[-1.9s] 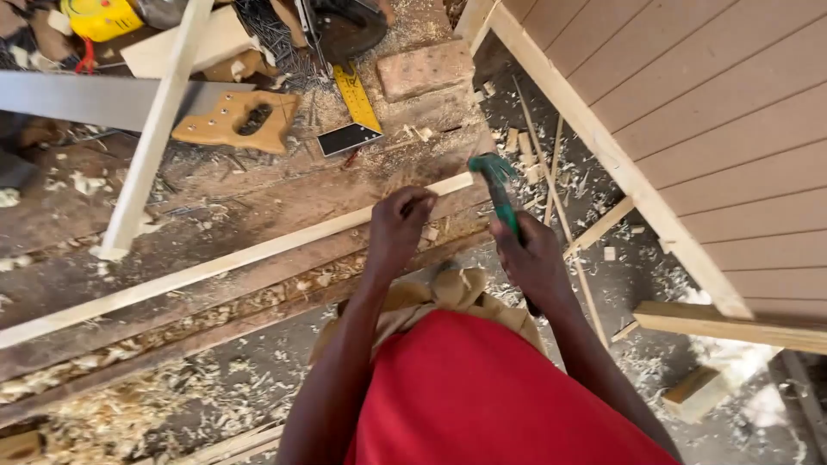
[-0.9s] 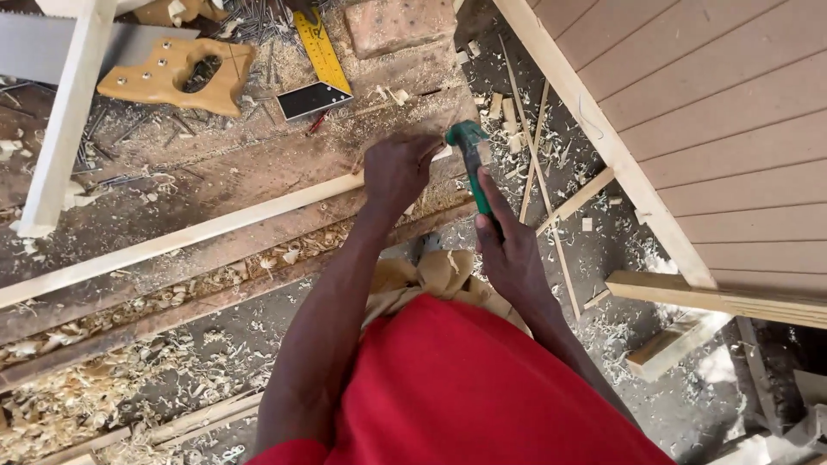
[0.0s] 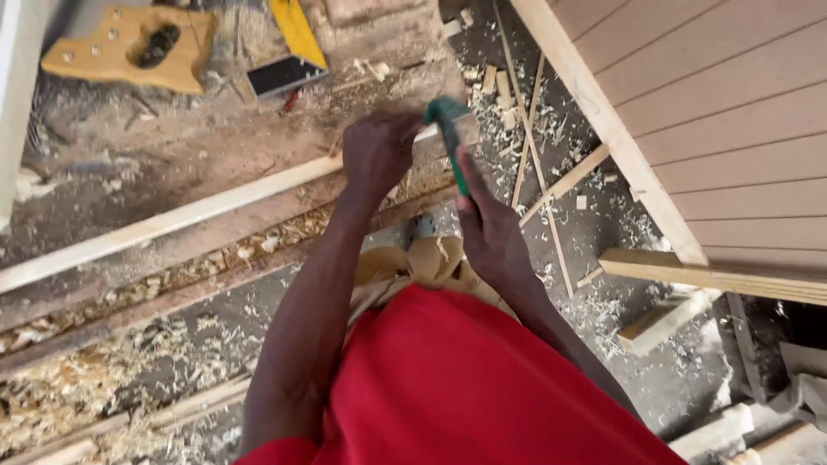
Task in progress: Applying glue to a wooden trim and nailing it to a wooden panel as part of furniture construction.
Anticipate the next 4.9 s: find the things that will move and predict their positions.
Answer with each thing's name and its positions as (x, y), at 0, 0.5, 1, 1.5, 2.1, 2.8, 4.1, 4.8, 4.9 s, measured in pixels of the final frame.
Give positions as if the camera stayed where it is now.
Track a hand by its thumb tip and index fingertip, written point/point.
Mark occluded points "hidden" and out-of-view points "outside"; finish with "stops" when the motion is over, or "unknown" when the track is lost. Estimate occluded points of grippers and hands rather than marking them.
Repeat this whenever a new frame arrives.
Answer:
green claw hammer: (454, 149) (455, 155) (439, 170) (406, 185) (403, 177) (398, 188) (331, 221) (249, 216) (242, 240)
long pale wooden trim strip: (187, 214) (175, 222) (262, 210) (262, 210) (132, 244) (145, 241) (96, 265) stops
left hand: (416, 132)/(424, 121) (414, 135)/(425, 121) (430, 197)/(429, 225) (394, 212)/(404, 234) (362, 156)/(364, 158) (360, 157)/(364, 158) (314, 249)/(360, 264) (236, 259)/(254, 266) (177, 247)/(196, 245)
right hand: (468, 201)/(460, 152) (462, 205)/(462, 156) (433, 218)/(437, 219) (406, 234)/(407, 229) (422, 231)/(422, 178) (417, 248)/(409, 199) (351, 264)/(350, 265) (275, 278)/(270, 262) (269, 293)/(263, 261)

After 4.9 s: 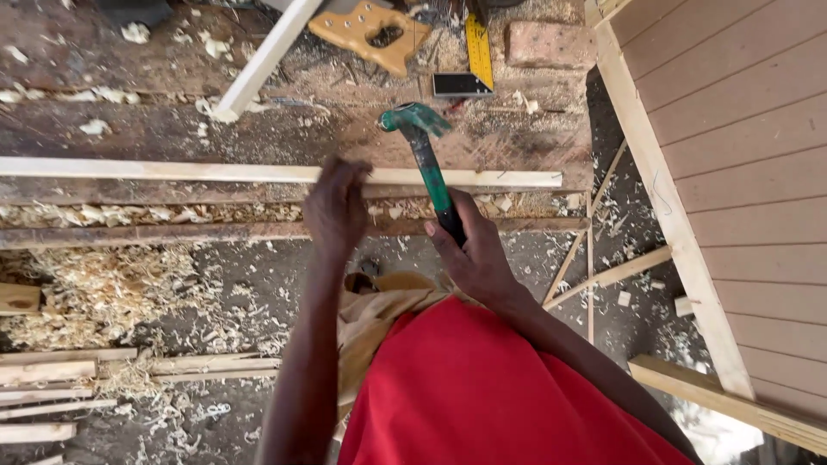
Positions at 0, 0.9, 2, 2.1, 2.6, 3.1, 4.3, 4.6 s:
green claw hammer: (432, 172) (397, 191) (495, 167) (485, 176) (445, 178) (365, 186) (389, 181) (359, 197)
long pale wooden trim strip: (258, 172) (241, 171) (302, 165) (302, 165) (302, 165) (260, 164) (270, 165) (270, 165)
left hand: (358, 169)/(371, 173) (360, 167)/(358, 173) (466, 172)/(495, 175) (467, 180)/(509, 199) (423, 222)/(431, 227) (322, 160)/(326, 163) (290, 154)/(313, 151) (338, 210)/(378, 230)
right hand: (435, 221)/(434, 197) (419, 237)/(409, 191) (479, 210)/(482, 211) (478, 216)/(479, 212) (433, 213)/(450, 228) (367, 235)/(380, 185) (365, 228)/(378, 215) (357, 234)/(365, 229)

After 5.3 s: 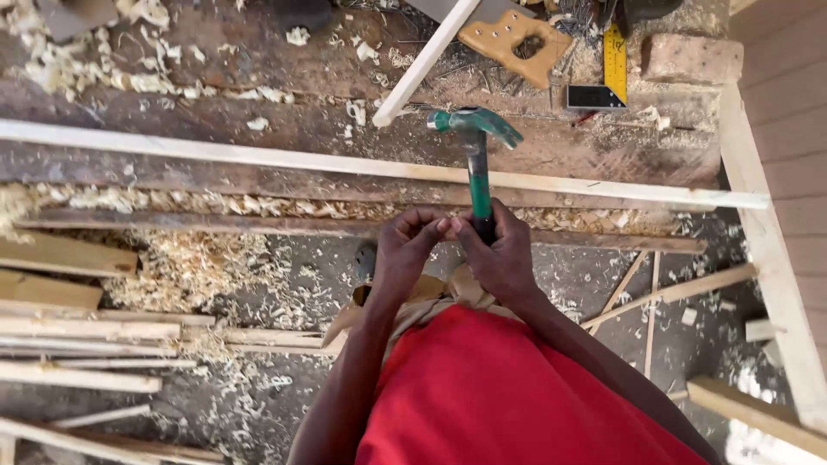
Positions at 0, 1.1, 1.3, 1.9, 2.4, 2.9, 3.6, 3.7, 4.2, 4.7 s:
green claw hammer: (479, 177) (353, 186) (347, 180) (365, 184) (451, 168) (388, 182) (302, 185) (281, 183) (275, 182) (292, 184)
long pale wooden trim strip: (381, 168) (340, 162) (338, 161) (337, 162) (364, 171) (351, 173) (355, 175) (357, 174) (360, 173) (382, 174)
left hand: (450, 217)/(453, 221) (337, 156)/(339, 158) (333, 151)/(336, 157) (333, 156)/(334, 162) (392, 185)/(373, 154) (354, 198)/(378, 225) (254, 159)/(256, 160) (253, 156)/(259, 163) (257, 159)/(265, 167) (257, 157)/(266, 163)
right hand: (461, 215)/(466, 224) (360, 230)/(361, 183) (354, 230)/(353, 176) (373, 237)/(376, 190) (420, 213)/(429, 207) (378, 220)/(380, 224) (310, 225)/(320, 189) (294, 230)/(296, 177) (293, 229)/(279, 177) (306, 230)/(303, 178)

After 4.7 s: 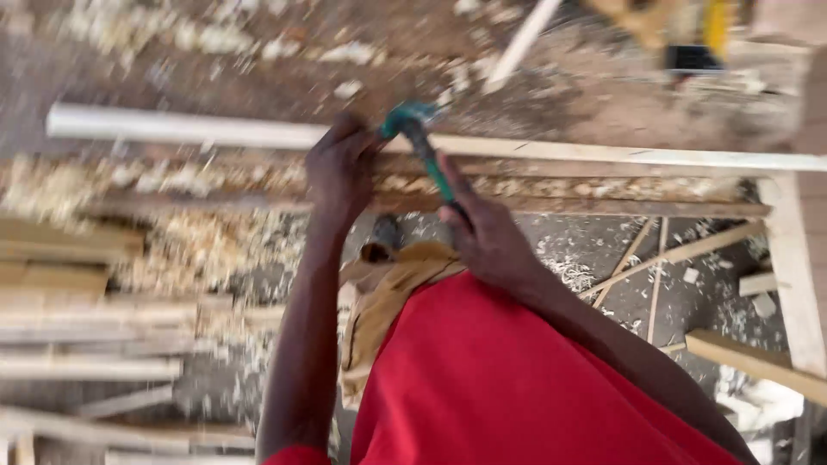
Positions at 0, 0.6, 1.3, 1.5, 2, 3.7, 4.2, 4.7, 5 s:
green claw hammer: (430, 161) (462, 160) (373, 145) (348, 139) (329, 143) hidden (340, 115) (136, 147) (92, 140)
long pale wooden trim strip: (472, 146) (537, 149) (537, 149) (523, 149) (513, 152) (408, 166) (408, 166) (380, 150) (402, 157)
left hand: (377, 132)/(383, 139) (471, 177)/(521, 174) (339, 160)/(347, 160) (297, 119)/(307, 120) (297, 116)/(309, 126) unknown
right hand: (446, 211)/(443, 155) (463, 200)/(466, 198) (383, 192)/(391, 154) (369, 193)/(363, 129) (357, 197)/(340, 137) unknown

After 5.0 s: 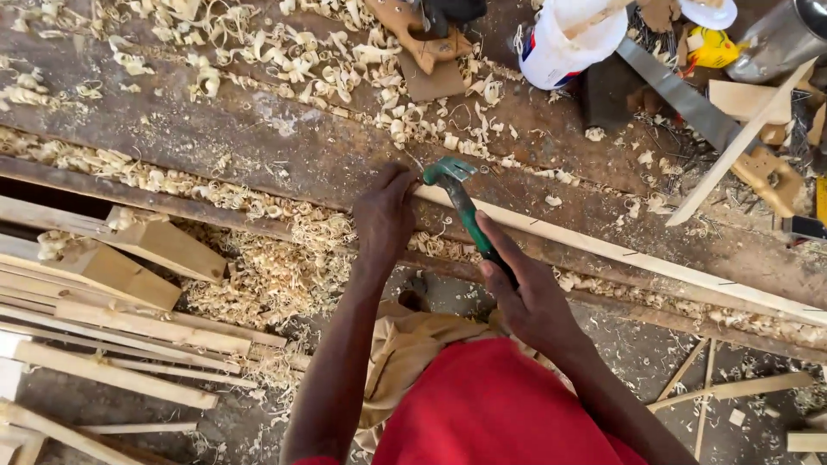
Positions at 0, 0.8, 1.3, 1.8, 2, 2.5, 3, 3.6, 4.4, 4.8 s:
green claw hammer: (470, 217) (461, 203) (483, 228) (482, 235) (519, 224) (545, 218) (516, 232) (524, 234) (549, 173) (566, 176)
long pale wooden trim strip: (698, 278) (704, 275) (706, 278) (706, 278) (706, 278) (706, 278) (708, 274) (704, 275) (795, 282) (795, 282)
left hand: (419, 182)/(421, 184) (417, 183)/(421, 184) (471, 240)/(492, 264) (475, 244)/(492, 272) (493, 257)/(489, 268) (494, 217)/(500, 218) (486, 191)/(481, 197) (484, 195)/(480, 200) (522, 192)/(547, 197) (673, 257)/(670, 232)
right hand: (492, 270)/(482, 219) (485, 254)/(481, 210) (480, 269)/(484, 269) (495, 268)/(496, 271) (514, 258)/(516, 261) (532, 257)/(531, 250) (530, 275)/(541, 227) (527, 276)/(535, 230) (588, 197)/(571, 202) (691, 221)/(677, 236)

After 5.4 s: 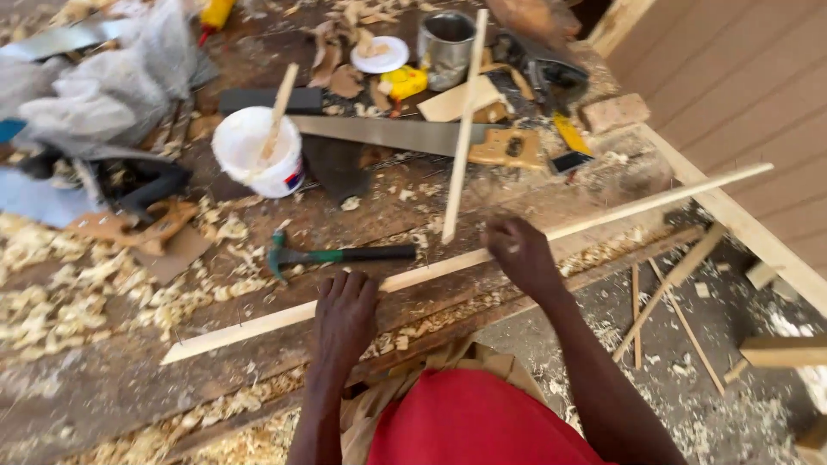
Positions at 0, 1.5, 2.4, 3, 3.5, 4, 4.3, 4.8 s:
long pale wooden trim strip: (485, 254) (198, 388) (207, 382) (202, 379) (216, 377) (222, 371) (215, 368) (225, 370)
wooden glue applicator stick: (278, 114) (287, 134) (311, 141) (323, 142) (302, 133) (292, 133) (282, 150) (289, 153)
white plastic glue tub: (261, 152) (261, 152) (266, 187) (249, 204) (208, 219) (196, 184) (172, 189) (172, 189)
left hand: (374, 295)/(374, 289) (208, 390)/(180, 365) (213, 384)/(193, 365) (210, 385)/(192, 366) (214, 385)/(200, 372) (217, 379)/(207, 370) (216, 377)/(209, 375) (218, 381)/(221, 391)
right hand: (489, 240)/(490, 221) (275, 122)/(267, 130) (277, 151)/(300, 145) (280, 144)/(304, 142) (265, 152)/(273, 133) (267, 139)/(278, 134) (268, 148)/(268, 156) (263, 171)/(275, 169)

